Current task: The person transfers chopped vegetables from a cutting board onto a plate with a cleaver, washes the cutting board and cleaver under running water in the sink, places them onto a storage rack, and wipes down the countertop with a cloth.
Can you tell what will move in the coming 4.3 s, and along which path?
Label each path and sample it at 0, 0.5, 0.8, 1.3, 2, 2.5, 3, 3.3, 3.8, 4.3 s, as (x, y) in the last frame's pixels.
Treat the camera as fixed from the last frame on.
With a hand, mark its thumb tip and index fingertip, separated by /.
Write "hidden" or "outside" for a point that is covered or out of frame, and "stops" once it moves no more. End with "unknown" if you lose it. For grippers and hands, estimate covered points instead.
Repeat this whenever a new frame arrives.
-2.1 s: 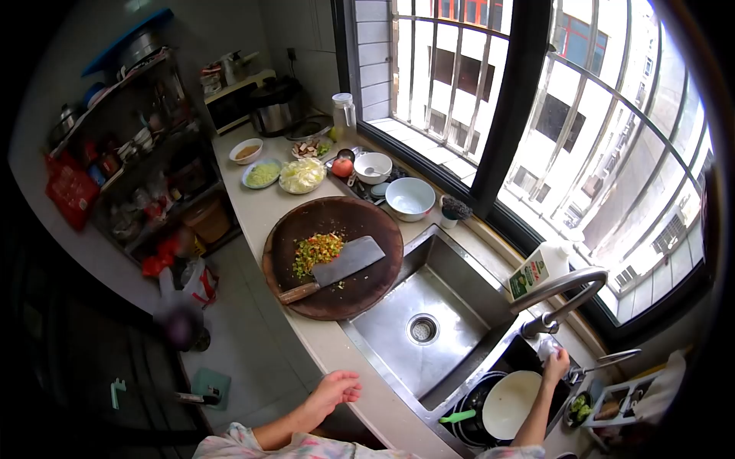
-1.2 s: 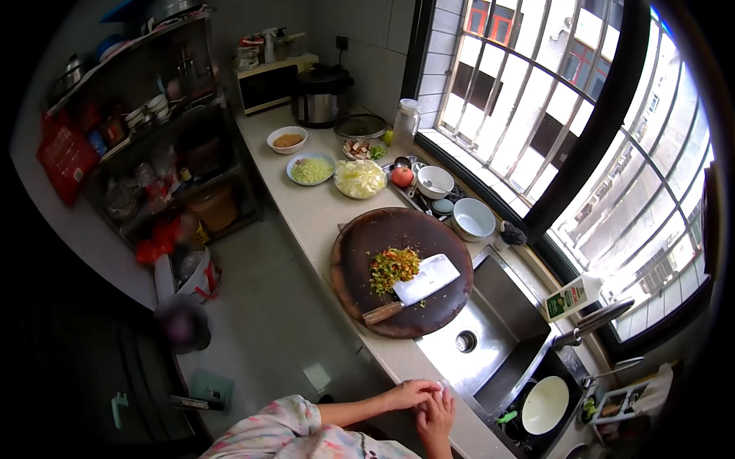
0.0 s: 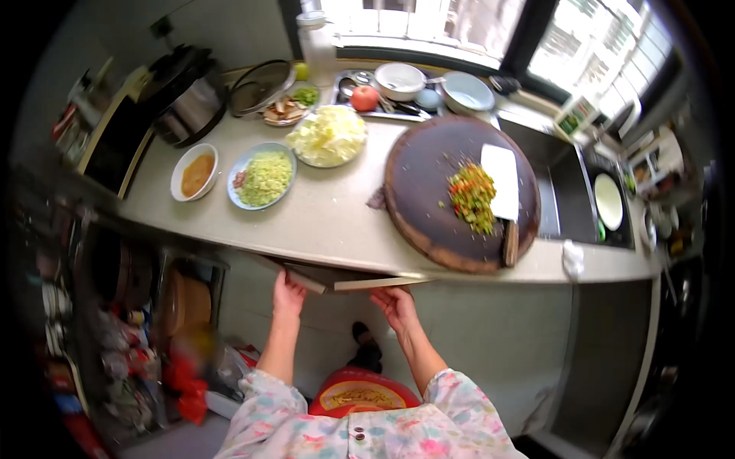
blue and white patterned plate: hidden hidden hidden hidden hidden (330, 322) (337, 295) (341, 239) (341, 227) (337, 228)
dark cabinet door with metal edge: (289, 275) (269, 308) (287, 313) (287, 313) (287, 313) (287, 313) (287, 313) (256, 301) (286, 280) hidden
dark cabinet door with metal edge: (379, 283) (451, 320) (454, 332) (457, 327) (443, 333) (443, 333) (443, 333) (443, 333) (437, 333) (394, 306)
left hand: (279, 266)/(291, 270) (258, 311)/(240, 293) (296, 259)/(292, 244) (305, 225)/(302, 217) (318, 244)/(315, 237) (305, 324)/(296, 304) (293, 312)/(297, 303) (242, 321)/(233, 316) (285, 289)/(287, 289) (305, 251)/(304, 247)
right hand: (387, 290)/(385, 282) (432, 368)/(444, 364) (448, 374)/(464, 366) (448, 370)/(461, 366) (334, 247)/(339, 235) (353, 339)/(361, 327) (371, 314)/(378, 310) (363, 257)/(373, 256) (453, 360)/(463, 365) (416, 326)/(420, 324)

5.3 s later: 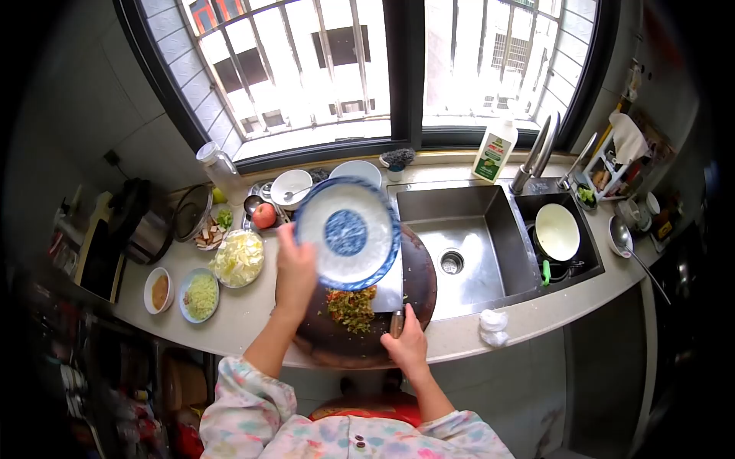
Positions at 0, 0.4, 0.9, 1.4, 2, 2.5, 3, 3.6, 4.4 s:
cleaver with wooden handle: (390, 291) (382, 272) (394, 274) (428, 302) (369, 335) (349, 342) (266, 340) (266, 341) (420, 293)
blue and white patterned plate: (346, 233) (247, 324) stops
chopped green and red peppers: (351, 306) (351, 306) (351, 306) (351, 306) (355, 293) (329, 302) (250, 319) (247, 319) (244, 319)
left hand: (303, 243)/(298, 225) (232, 347)/(227, 341) (243, 346)/(242, 343) (327, 306)/(310, 286) (341, 299)/(332, 286) (302, 309)/(290, 293) (231, 312)/(226, 306) (258, 314)/(256, 312) (314, 272)/(316, 269)
right hand: (388, 335)/(411, 305) (390, 331)/(400, 297) (403, 338)/(408, 301) (425, 360)/(444, 329) (370, 390)/(383, 353) (353, 395)/(362, 357) (275, 373)/(276, 344) (276, 371)/(275, 340) (420, 347)/(439, 317)

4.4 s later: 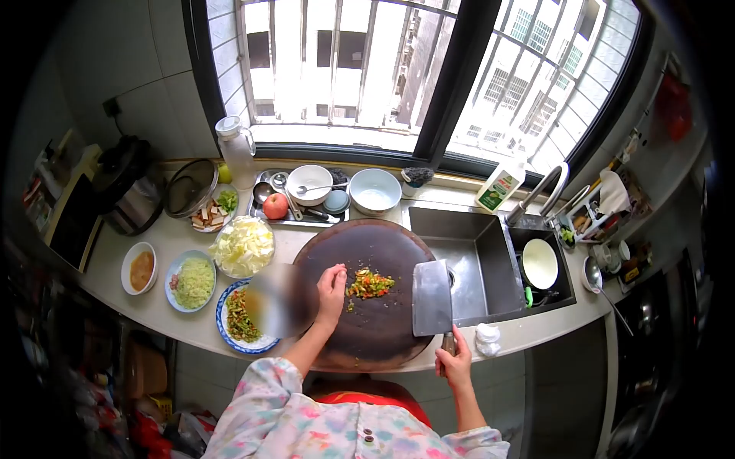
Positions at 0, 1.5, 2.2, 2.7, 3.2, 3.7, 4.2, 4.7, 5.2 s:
cleaver with wooden handle: (433, 303) (396, 302) (396, 274) (333, 301) (284, 283) (259, 318) (267, 307) (299, 304) (371, 296)
left hand: (342, 273)/(343, 270) (264, 291)/(266, 290) (300, 268)/(302, 265) (303, 276)/(312, 276) (247, 299)/(256, 311) (214, 293)/(233, 286) (236, 303)/(235, 300) (231, 300)/(229, 298) (315, 307)/(314, 299)
right hand: (436, 352)/(452, 326) (406, 358)/(421, 327) (407, 321)/(419, 292) (354, 352)/(360, 318) (305, 340)/(311, 303) (297, 370)/(292, 332) (295, 362)/(294, 323) (321, 362)/(327, 327) (395, 341)/(403, 325)

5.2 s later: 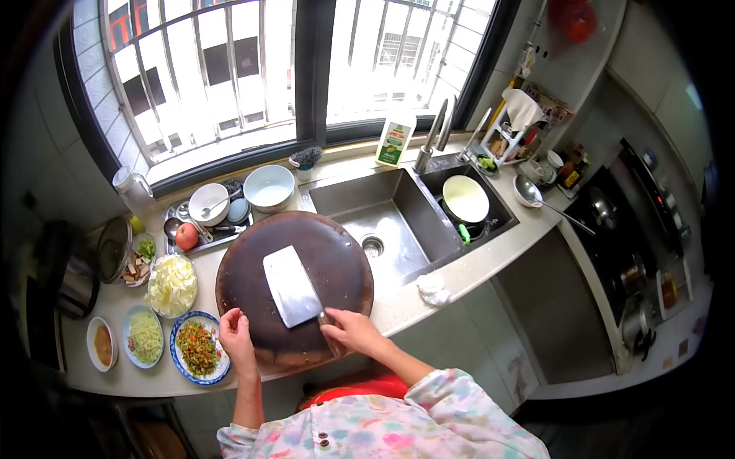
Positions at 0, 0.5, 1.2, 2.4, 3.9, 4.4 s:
round wooden cutting board: (294, 289) (294, 289) (294, 291) (372, 246) (371, 238) (371, 238)
cleaver with wooden handle: (294, 289) (294, 293) (294, 293) (394, 227) hidden hidden
small white cloth: (433, 290) (474, 249) (484, 250) stops
metal faucet lever: (441, 140) hidden hidden hidden (430, 150) (428, 149)
left hand: (242, 317)/(239, 310) (237, 325)/(231, 323) (243, 338)/(254, 356) (359, 258)/(355, 263) (409, 167)/(411, 172) (411, 184)/(418, 187)
right hand: (329, 325)/(332, 306) (475, 260)/(475, 246) (349, 241)/(346, 251) (424, 257)/(415, 239) (434, 155)/(432, 154) (421, 175)/(410, 183)

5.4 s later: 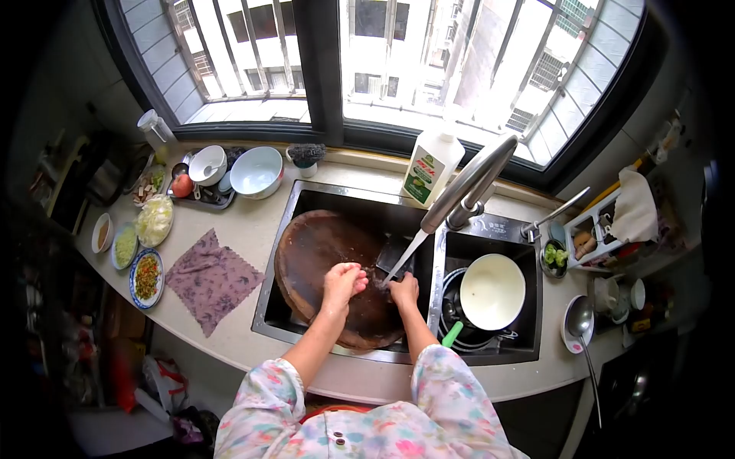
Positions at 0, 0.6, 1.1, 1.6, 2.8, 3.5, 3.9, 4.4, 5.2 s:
round wooden cutting board: (336, 275) (336, 275) (336, 275) (336, 275) (343, 279) (344, 283) (366, 282) (384, 282) (382, 283)
cleaver with wooden handle: (395, 259) (374, 278) (375, 263) (385, 298) (226, 280) stops
left hand: (356, 266)/(359, 266) (323, 268)/(324, 263) (388, 290)/(397, 301) (378, 311)/(379, 314) (231, 313)/(226, 299) (296, 287)/(296, 274) (277, 310)/(288, 297) (323, 288)/(328, 293) (359, 294)/(349, 279)
right hand: (390, 281)/(405, 274) (382, 316)/(391, 288) (381, 317)/(388, 300) (404, 306)/(408, 289) (395, 294)/(397, 290) (403, 310)/(399, 316) (431, 308)/(447, 297) (397, 319)/(435, 306) (400, 244)/(396, 240)

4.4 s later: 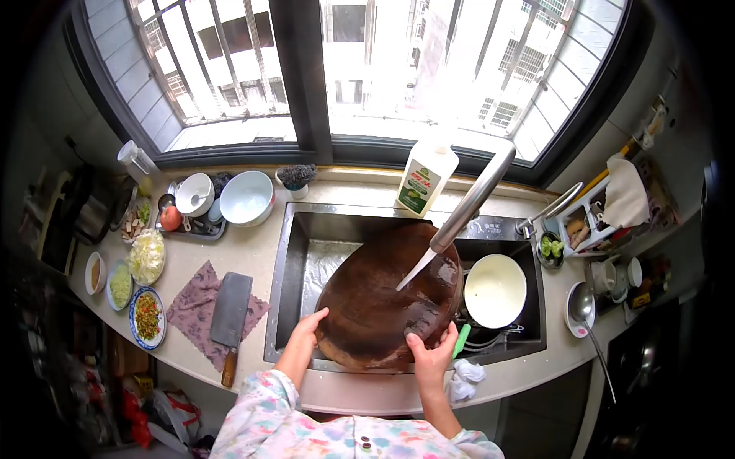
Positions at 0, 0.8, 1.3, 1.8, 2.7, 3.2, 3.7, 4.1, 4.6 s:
left hand: (329, 308)/(333, 312) (367, 312)/(354, 297) (352, 321)/(332, 316) (332, 306)/(327, 299) (367, 319)/(353, 304) (407, 316)/(395, 294) (335, 310)/(344, 313) (336, 282)/(338, 281) (391, 290)/(385, 276)
right hand: (411, 335)/(445, 316) (406, 262)/(401, 258) (445, 256)/(436, 256) (451, 293)/(459, 285) (409, 277)/(409, 255) (416, 295)/(418, 284) (447, 240)/(442, 249) (446, 306)/(463, 294) (412, 312)/(451, 291)

